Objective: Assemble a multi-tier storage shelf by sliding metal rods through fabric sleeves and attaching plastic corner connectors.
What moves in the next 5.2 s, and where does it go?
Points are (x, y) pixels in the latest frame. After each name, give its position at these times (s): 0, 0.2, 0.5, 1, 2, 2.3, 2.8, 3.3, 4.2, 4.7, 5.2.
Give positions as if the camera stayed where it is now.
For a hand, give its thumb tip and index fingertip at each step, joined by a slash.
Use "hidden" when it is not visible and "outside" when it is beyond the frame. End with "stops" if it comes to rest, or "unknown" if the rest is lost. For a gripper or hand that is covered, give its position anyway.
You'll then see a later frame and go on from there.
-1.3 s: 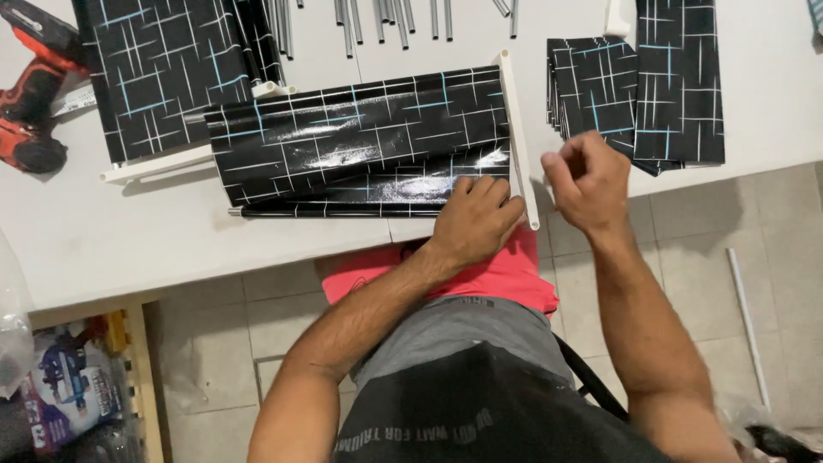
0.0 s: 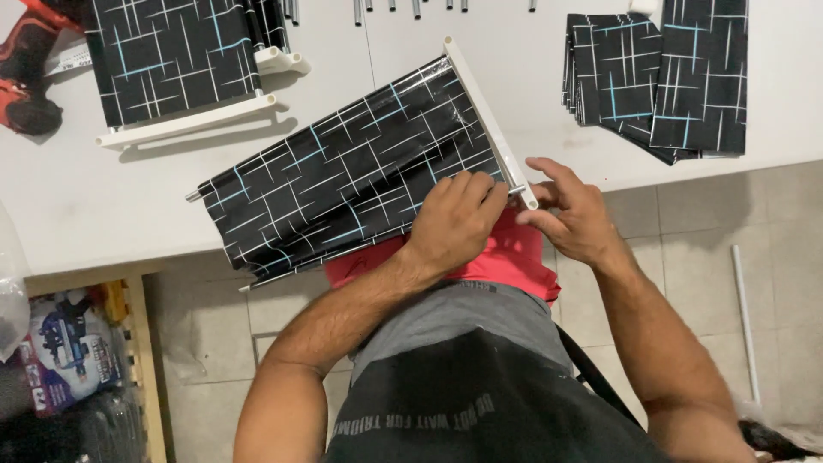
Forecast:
black patterned fabric sleeve with metal rods: (354, 174) (366, 188) (363, 199) (361, 208) (368, 86) (373, 89) (371, 85) (372, 89) (364, 94) (353, 95) (480, 53)
white plastic connector bar: (490, 122) (487, 122) (475, 124) (469, 128) (527, 114) (534, 125) (559, 109) (558, 108) (549, 109) (552, 102) (634, 96)
left hand: (495, 199)/(499, 193) (496, 199)/(501, 191) (504, 199)/(507, 189) (513, 205)/(513, 194) (524, 183)/(518, 166) (530, 197)/(521, 179) (532, 201)/(525, 196) (531, 204)/(519, 202) (526, 201)/(518, 204) (527, 205)/(522, 203) (500, 211)/(510, 211)
right hand: (518, 218)/(529, 161) (550, 188)/(538, 150) (555, 178)/(528, 147) (556, 176)/(526, 146) (539, 178)/(514, 163) (561, 150)/(518, 159) (569, 143)/(541, 152) (571, 138)/(539, 150) (560, 143)/(531, 153) (558, 141)/(534, 153) (609, 140)/(580, 143)

